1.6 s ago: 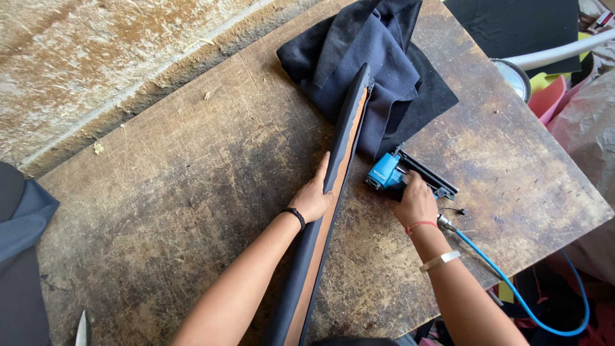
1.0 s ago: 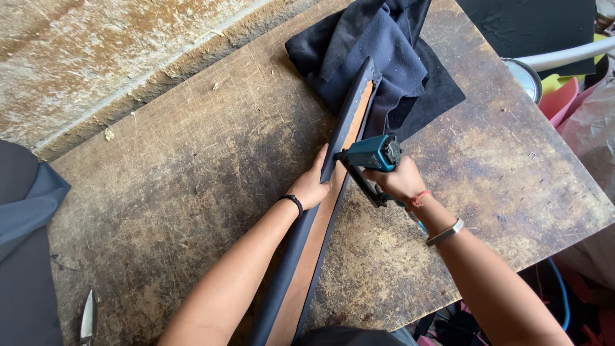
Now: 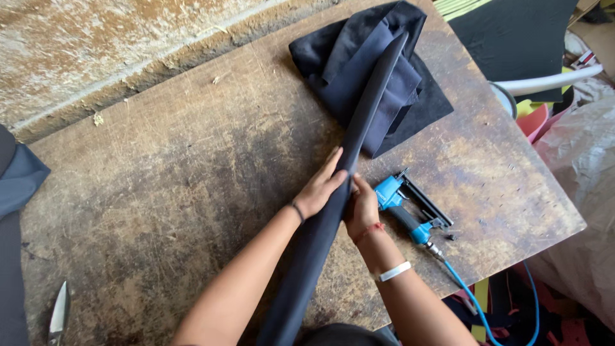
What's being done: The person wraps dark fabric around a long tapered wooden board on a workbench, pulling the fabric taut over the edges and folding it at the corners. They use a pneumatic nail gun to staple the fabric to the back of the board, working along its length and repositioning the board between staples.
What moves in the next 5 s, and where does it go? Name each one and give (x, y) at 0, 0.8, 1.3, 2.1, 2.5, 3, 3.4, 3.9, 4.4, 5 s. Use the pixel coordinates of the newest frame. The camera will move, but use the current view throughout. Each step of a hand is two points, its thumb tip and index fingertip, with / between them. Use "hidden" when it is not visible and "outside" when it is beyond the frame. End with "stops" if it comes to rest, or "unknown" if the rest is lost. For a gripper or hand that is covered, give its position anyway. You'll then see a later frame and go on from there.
fabric-covered tapered wooden board: (334, 197) (296, 196) (308, 193) (343, 194) (346, 186) (339, 191) (335, 191) (331, 195) (329, 200) (329, 224)
blue pneumatic staple gun: (408, 205) (408, 205) (408, 205) (408, 205) (408, 205) (407, 207) (395, 165) (381, 183) (411, 201) (412, 212)
left hand: (344, 173)/(339, 148) (357, 198)/(355, 172) (268, 189)/(255, 193) (333, 178)/(339, 159) (356, 172)/(349, 142) (343, 190)/(340, 147) (337, 188)/(335, 144) (330, 190)/(332, 144) (338, 202)/(324, 157) (317, 312)/(302, 252)
right hand: (357, 175)/(336, 182) (348, 200)/(331, 184) (336, 194)/(329, 198) (368, 159)/(358, 163) (366, 163)/(356, 166) (377, 227)/(406, 204) (383, 176)/(386, 172) (367, 194)/(372, 193) (380, 215)/(393, 194) (331, 265)/(335, 253)

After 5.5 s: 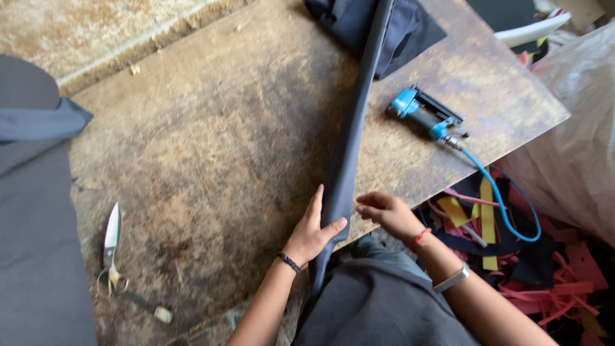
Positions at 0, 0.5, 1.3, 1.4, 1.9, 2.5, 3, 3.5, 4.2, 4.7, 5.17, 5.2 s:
fabric-covered tapered wooden board: (350, 144) (338, 135) (351, 124) (357, 129) (362, 119) (361, 108) (349, 114) (344, 117) (343, 117) (345, 115) (356, 123) (353, 124)
blue pneumatic staple gun: (422, 112) (422, 112) (422, 112) (422, 112) (422, 112) (422, 112) (422, 112) (414, 112) (381, 105) (407, 130) (416, 138) (416, 138)
left hand: (343, 221)/(319, 185) (320, 251)/(288, 217) (331, 204)/(316, 179) (341, 196)/(327, 169) (353, 125)/(347, 115) (380, 97)/(371, 68) (351, 124)/(340, 97) (342, 126)/(337, 89) (332, 129)/(335, 88) (349, 130)/(340, 87) (345, 146)/(338, 133) (340, 155)/(336, 142)
right hand: (362, 208)/(359, 202) (316, 215)/(314, 217) (359, 151)/(341, 165) (369, 132)/(353, 142) (381, 86)/(370, 98) (366, 116)/(360, 116) (357, 112)/(350, 120) (397, 135)/(407, 112) (373, 125)/(376, 125) (386, 148)/(399, 122) (364, 136)/(355, 145) (365, 135)/(355, 144)

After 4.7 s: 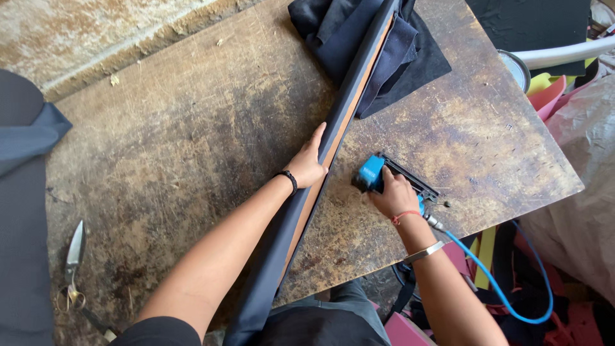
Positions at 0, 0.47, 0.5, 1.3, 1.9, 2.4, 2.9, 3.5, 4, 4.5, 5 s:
fabric-covered tapered wooden board: (324, 154) (332, 167) (328, 168) (323, 162) (304, 166) (303, 165) (305, 160) (309, 158) (323, 169) (330, 162) (319, 147)
blue pneumatic staple gun: (389, 180) (396, 192) (396, 192) (396, 192) (380, 177) (330, 179) (313, 208) (352, 164) (383, 183) stops
left hand: (326, 170)/(322, 121) (310, 197)/(312, 174) (303, 206)/(309, 183) (313, 210)/(300, 172) (288, 198)/(288, 152) (287, 199)/(288, 150) (281, 207)/(285, 149) (289, 207)/(292, 151) (312, 202)/(306, 173) (321, 225)/(316, 189) (284, 231)/(281, 184)
right hand: (367, 193)/(386, 164) (341, 181)/(329, 189) (341, 180)/(330, 188) (330, 174)/(322, 178) (361, 189)/(382, 166) (324, 186)/(329, 171) (311, 214)/(319, 206) (350, 174)/(366, 172) (321, 219)/(313, 234) (333, 209)/(324, 214) (350, 198)/(358, 184)

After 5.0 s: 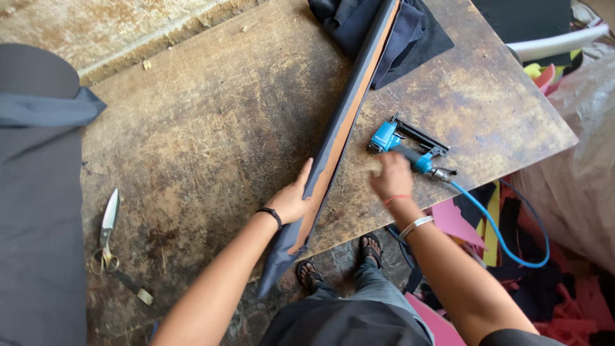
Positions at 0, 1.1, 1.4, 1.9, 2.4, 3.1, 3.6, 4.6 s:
fabric-covered tapered wooden board: (343, 120) (330, 134) (330, 136) (343, 148) (353, 120) (339, 118) (331, 125) (330, 143)
blue pneumatic staple gun: (406, 144) (326, 197) (354, 171) (391, 173) (391, 173) (389, 153) (329, 207) (317, 261)
left hand: (310, 199)/(306, 157) (293, 203)/(296, 151) (304, 211)/(291, 164) (315, 243)/(310, 212) (339, 228)/(329, 192) (297, 229)/(292, 185) (289, 229)/(287, 183) (288, 260)/(276, 211)
right hand: (369, 174)/(376, 159) (329, 211)/(342, 210) (360, 184)/(365, 172) (343, 216)/(330, 215) (352, 200)/(341, 203) (379, 172)/(393, 139) (336, 218)/(342, 208) (326, 266)/(326, 247)

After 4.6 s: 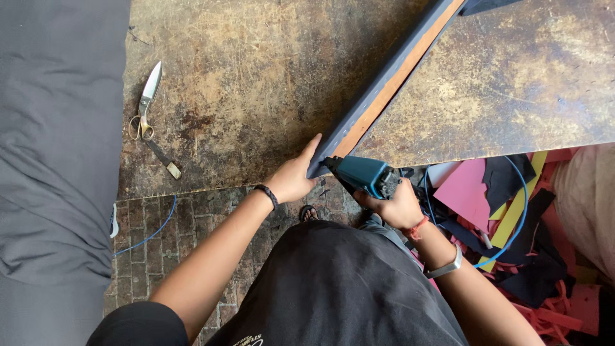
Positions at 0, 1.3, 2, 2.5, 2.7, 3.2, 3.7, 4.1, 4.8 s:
fabric-covered tapered wooden board: (408, 58) (357, 37) stops
blue pneumatic staple gun: (363, 179) (234, 108) (132, 100) outside outside outside outside outside outside
left hand: (316, 183)/(317, 131) (259, 151)/(249, 149) (187, 158)/(189, 163) (91, 152)/(99, 160) (26, 146)/(40, 148) outside outside/(8, 111) (6, 109)/(16, 110) outside
right hand: (358, 196)/(361, 179) (256, 106)/(251, 107) (177, 96)/(177, 100) (69, 97)/(72, 94) (20, 77)/(25, 79) (16, 72)/(19, 74) (41, 75)/(45, 77) stops

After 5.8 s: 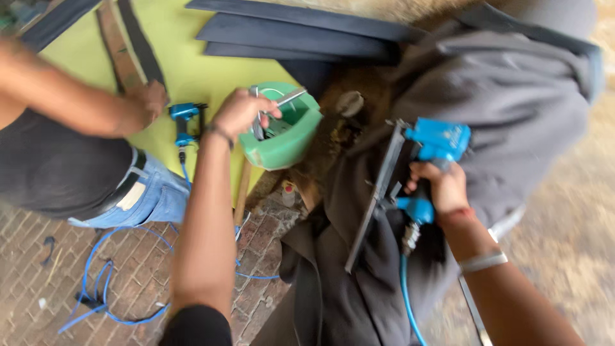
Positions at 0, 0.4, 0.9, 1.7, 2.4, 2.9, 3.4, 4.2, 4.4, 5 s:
blue pneumatic staple gun: (423, 163) (583, 280) outside outside outside outside outside outside outside outside
long strip of staples: (290, 97) (480, 227) (488, 218) outside outside hidden hidden hidden hidden hidden
strip of staples: hidden (442, 274) (509, 265) stops
short strip of staples: (254, 92) (427, 227) (470, 233) (521, 241) stops
left hand: (274, 103)/(277, 113) (450, 239)/(455, 251) (481, 228)/(477, 230) outside/(602, 345) outside outside outside outside outside outside
right hand: (418, 167)/(416, 165) (580, 290)/(571, 297) outside outside outside outside outside outside outside outside

